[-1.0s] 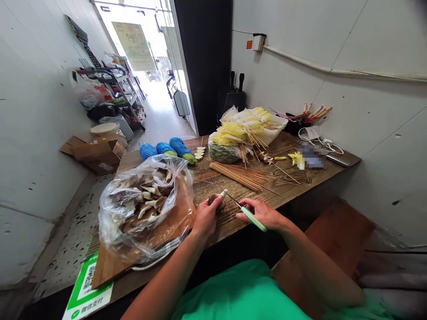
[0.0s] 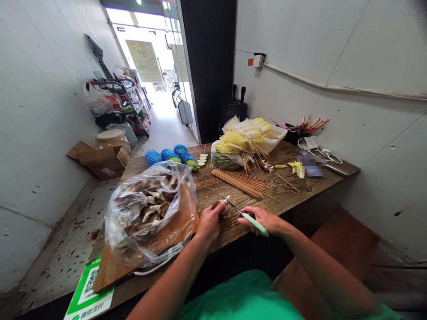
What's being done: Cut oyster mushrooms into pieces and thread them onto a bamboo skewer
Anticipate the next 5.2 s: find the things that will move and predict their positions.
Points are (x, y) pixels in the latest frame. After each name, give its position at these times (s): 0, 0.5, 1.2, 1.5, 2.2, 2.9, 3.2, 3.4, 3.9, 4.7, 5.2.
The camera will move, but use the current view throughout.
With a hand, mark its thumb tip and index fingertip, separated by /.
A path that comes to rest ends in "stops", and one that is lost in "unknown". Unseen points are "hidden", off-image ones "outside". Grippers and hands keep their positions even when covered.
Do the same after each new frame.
scissors with pale green handles: (245, 215) (248, 213) (248, 215) (246, 219) (247, 217) (235, 195) (231, 190) (230, 191) (231, 203) (234, 208) (234, 191)
oyster mushroom with broad brown cap: (222, 204) (223, 204) (224, 202) (222, 204) (222, 207) (223, 208) (209, 213) stops
right hand: (237, 221)/(239, 220) (240, 222)/(241, 210) (240, 223)/(241, 214) (239, 226)/(241, 211) (241, 225)/(243, 219) (230, 202)/(232, 201) (228, 192)/(227, 194) (229, 193)/(227, 196) (227, 210)/(224, 203) (229, 217)/(229, 218) (240, 198)/(238, 194)

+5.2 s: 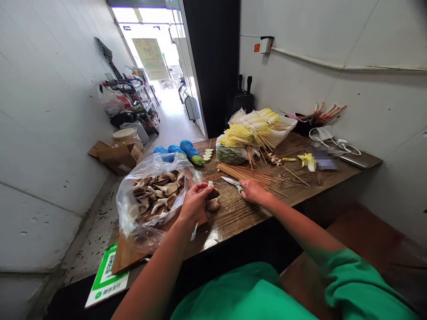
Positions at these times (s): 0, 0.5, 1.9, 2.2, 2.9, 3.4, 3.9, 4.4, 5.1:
oyster mushroom with broad brown cap: (213, 205) (213, 205) (213, 205) (213, 205) (213, 205) (216, 204) (220, 200) (220, 204) (215, 194)
oyster mushroom with thick white stem: (211, 189) (219, 187) (219, 191) (222, 196) (211, 188) (218, 186) stops
left hand: (214, 187)/(208, 185) (222, 190)/(216, 184) (223, 197)/(219, 200) (218, 205)/(212, 207) (209, 187)/(211, 185) (229, 220)/(227, 225) (224, 202)/(222, 203) (224, 207)/(222, 208) (217, 204)/(211, 188)
right hand: (244, 191)/(242, 188) (221, 190)/(220, 190) (222, 196)/(224, 197) (232, 199)/(232, 200) (214, 203)/(217, 201) (220, 202)/(221, 203) (222, 200)/(223, 203) (224, 207)/(225, 208) (224, 195)/(225, 196)

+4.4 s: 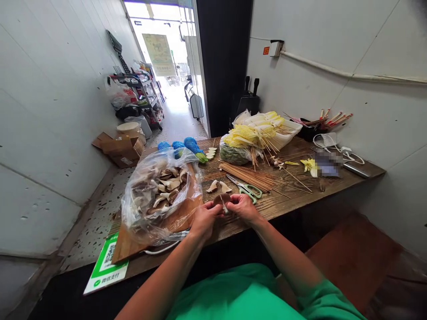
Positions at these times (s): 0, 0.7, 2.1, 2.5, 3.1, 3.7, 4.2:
scissors with pale green handles: (245, 187) (245, 187) (249, 188) (249, 192) (246, 209) (244, 210) (247, 212)
oyster mushroom with broad brown cap: (222, 202) (216, 192) (216, 193) hidden hidden hidden hidden
left hand: (226, 206)/(224, 206) (219, 202)/(214, 186) unknown
right hand: (226, 205)/(226, 206) (226, 194)/(227, 195) (248, 184)/(241, 189) (247, 195)/(240, 192) (236, 218)/(238, 204) (235, 220)/(235, 208) (236, 221)/(236, 211)

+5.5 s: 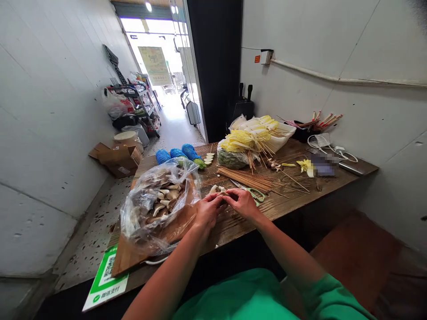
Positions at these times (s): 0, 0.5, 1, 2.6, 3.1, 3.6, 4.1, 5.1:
scissors with pale green handles: (252, 191) (252, 191) (252, 191) (252, 191) (252, 191) (252, 191) (244, 196) (247, 209)
small oyster mushroom: (223, 196) (223, 202) (213, 198) (218, 200) hidden hidden hidden hidden
oyster mushroom with long white stem: hidden hidden hidden hidden (187, 200) (216, 203) (216, 201) (220, 195)
left hand: (225, 195)/(222, 195) (225, 201)/(224, 201) (214, 202)/(215, 199) (168, 191)/(168, 189) (187, 203)/(187, 196) (216, 199)/(216, 196) (221, 199)/(221, 198) (225, 193)/(223, 193)
right hand: (224, 197)/(224, 194) (225, 202)/(224, 203) (232, 198)/(231, 199) (245, 197)/(243, 199) (202, 213)/(202, 191) (223, 208)/(220, 204) (247, 201)/(245, 190) (239, 217)/(240, 215)

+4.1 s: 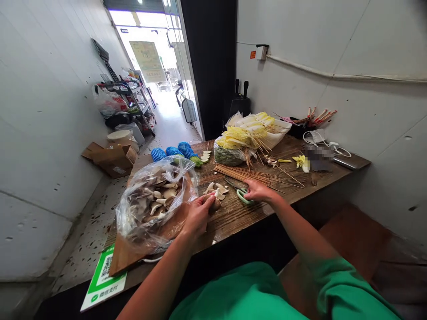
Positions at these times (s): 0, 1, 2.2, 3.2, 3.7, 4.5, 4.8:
scissors with pale green handles: (240, 192) (243, 205) (242, 195) (250, 193) stops
oyster mushroom with long white stem: (213, 198) (217, 192) (208, 190) stops
left hand: (217, 196)/(218, 195) (221, 190)/(219, 190) (205, 192)/(209, 190) (203, 192)/(202, 187) (208, 193)/(209, 189) (208, 189)/(209, 187) (210, 190)/(211, 191)
right hand: (244, 197)/(241, 187) (235, 213)/(237, 211) (246, 200)/(245, 194) (208, 188)/(211, 191) (211, 190)/(210, 190) (210, 187)/(209, 187) (212, 189)/(211, 190)

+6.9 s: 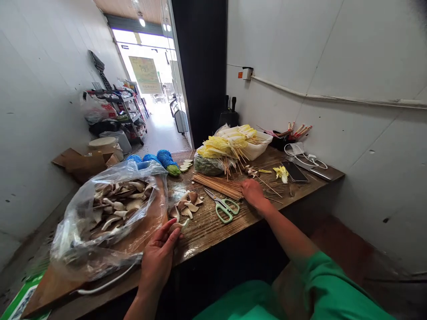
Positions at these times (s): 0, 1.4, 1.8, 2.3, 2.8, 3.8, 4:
oyster mushroom with long white stem: (175, 228) (172, 227) (175, 226) (178, 224) (178, 225) (204, 207) (205, 206)
bamboo skewer with mushroom pieces: (261, 180) (261, 180) (261, 180) (259, 175) (267, 175) (226, 215) (227, 215)
left hand: (180, 230)/(176, 220) (175, 230)/(172, 228) (174, 231)/(172, 226) (177, 228)/(176, 223) (178, 228)/(175, 224) (202, 234)/(205, 209) (201, 234)/(204, 209)

